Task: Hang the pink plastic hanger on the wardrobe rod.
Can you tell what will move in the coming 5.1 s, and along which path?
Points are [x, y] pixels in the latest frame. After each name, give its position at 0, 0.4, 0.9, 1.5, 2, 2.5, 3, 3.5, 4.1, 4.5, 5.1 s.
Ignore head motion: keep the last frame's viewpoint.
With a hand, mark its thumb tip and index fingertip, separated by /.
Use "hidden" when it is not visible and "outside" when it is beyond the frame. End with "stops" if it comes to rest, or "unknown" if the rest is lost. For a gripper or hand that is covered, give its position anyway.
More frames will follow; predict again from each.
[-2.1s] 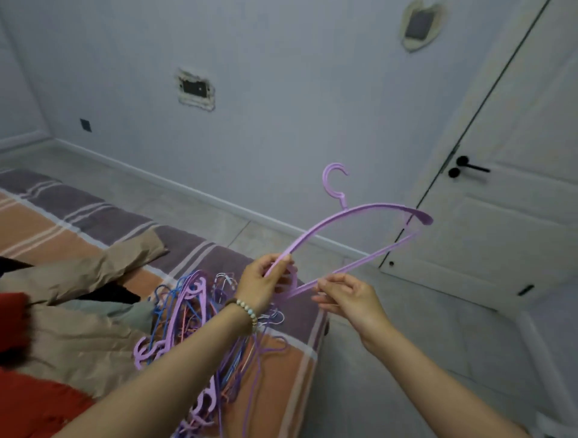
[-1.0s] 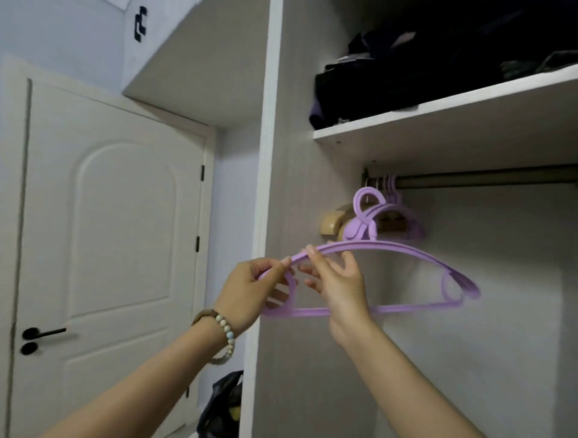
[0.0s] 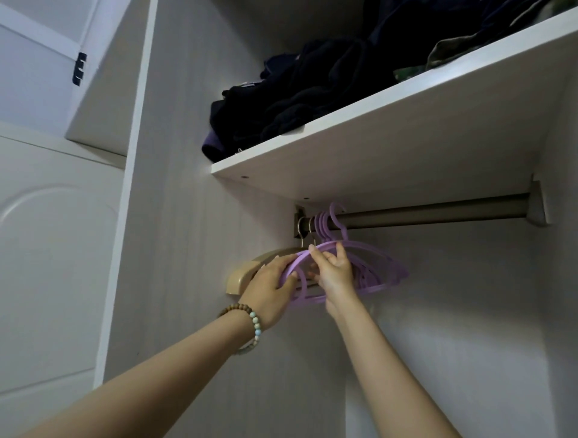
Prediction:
left hand: [296, 269]/[301, 249] [288, 277]/[285, 257] [165, 256]/[169, 234] unknown
right hand: [308, 249]/[335, 241] [300, 260]/[328, 252] [219, 227]/[256, 211] unknown

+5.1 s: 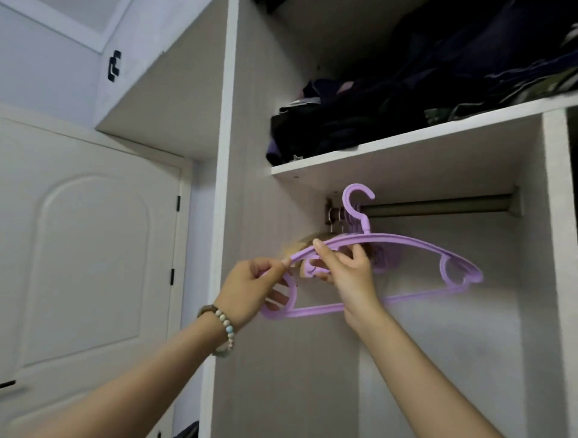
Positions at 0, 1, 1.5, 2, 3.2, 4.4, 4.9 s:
pink plastic hanger: [372, 264] [372, 248] [361, 252] stops
left hand: [288, 261]/[293, 279] [353, 245]/[354, 231] [313, 235]/[314, 229] [88, 236]/[100, 227] unknown
right hand: [313, 245]/[328, 238] [351, 230]/[366, 229] [343, 225]/[363, 214] [163, 227]/[197, 199] unknown

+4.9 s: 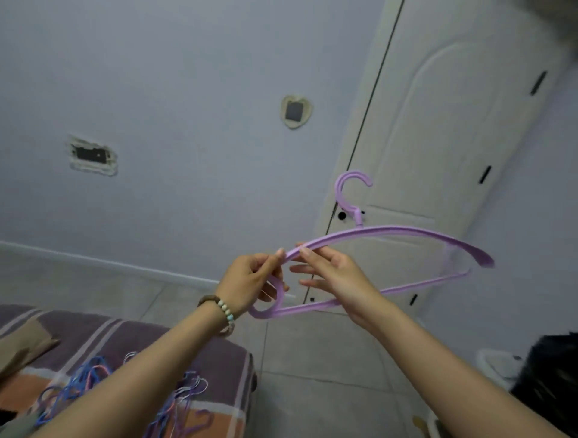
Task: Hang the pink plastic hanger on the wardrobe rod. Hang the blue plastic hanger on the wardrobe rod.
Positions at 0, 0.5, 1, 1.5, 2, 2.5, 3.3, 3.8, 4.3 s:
pink plastic hanger: [368, 257] outside hidden hidden hidden hidden hidden hidden hidden
left hand: [284, 249]/[284, 276] outside unknown
right hand: [301, 249]/[293, 248] outside unknown

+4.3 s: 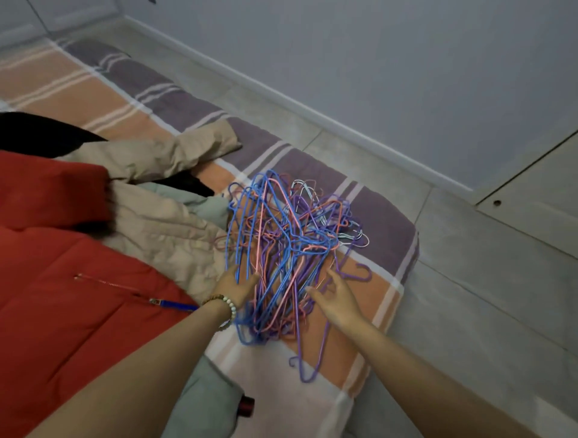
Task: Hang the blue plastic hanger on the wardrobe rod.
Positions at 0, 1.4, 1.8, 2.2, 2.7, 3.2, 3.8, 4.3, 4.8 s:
blue hanger with small hooks: [275, 253] [275, 253] [257, 269] [245, 270] [512, 197] hidden hidden hidden hidden
left hand: [258, 273]/[242, 266] [238, 274]/[237, 276] [237, 302]/[237, 290] [214, 284]/[221, 277] [381, 176]/[384, 198] unknown
right hand: [302, 291]/[322, 269] [262, 284]/[268, 277] [274, 292]/[291, 285] [266, 293]/[259, 286] [464, 206]/[468, 207] unknown

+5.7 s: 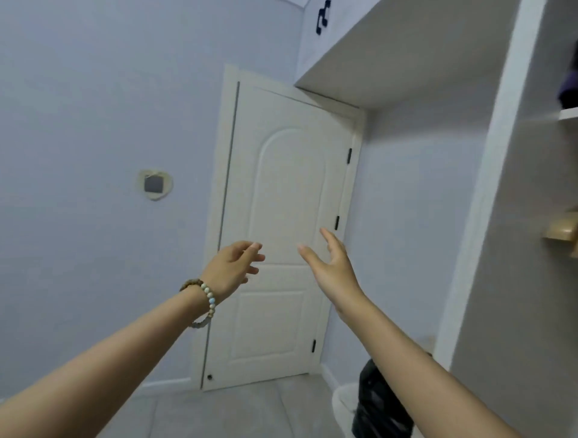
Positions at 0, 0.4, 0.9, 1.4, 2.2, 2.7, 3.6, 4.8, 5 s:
left hand: [256, 241]/[262, 245] outside outside outside outside outside [521, 258]/[526, 295] outside outside
right hand: [301, 241]/[320, 222] outside/[62, 360] outside outside outside outside [556, 270]/[568, 269] outside outside

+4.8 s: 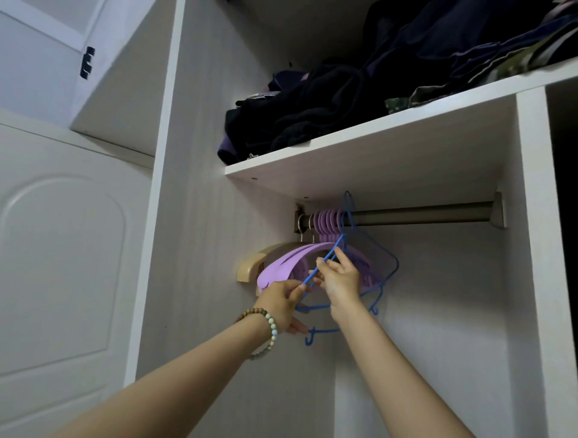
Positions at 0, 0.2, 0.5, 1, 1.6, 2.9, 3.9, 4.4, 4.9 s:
plain blue hanger: [350, 269] [349, 271] [349, 284] [353, 282] stops
left hand: [305, 281]/[313, 288] [309, 278]/[314, 283] [307, 295]/[308, 301] [153, 261]/[166, 269] unknown
right hand: [316, 262]/[332, 248] [319, 262]/[333, 249] [316, 276]/[334, 267] [219, 240]/[247, 221] unknown

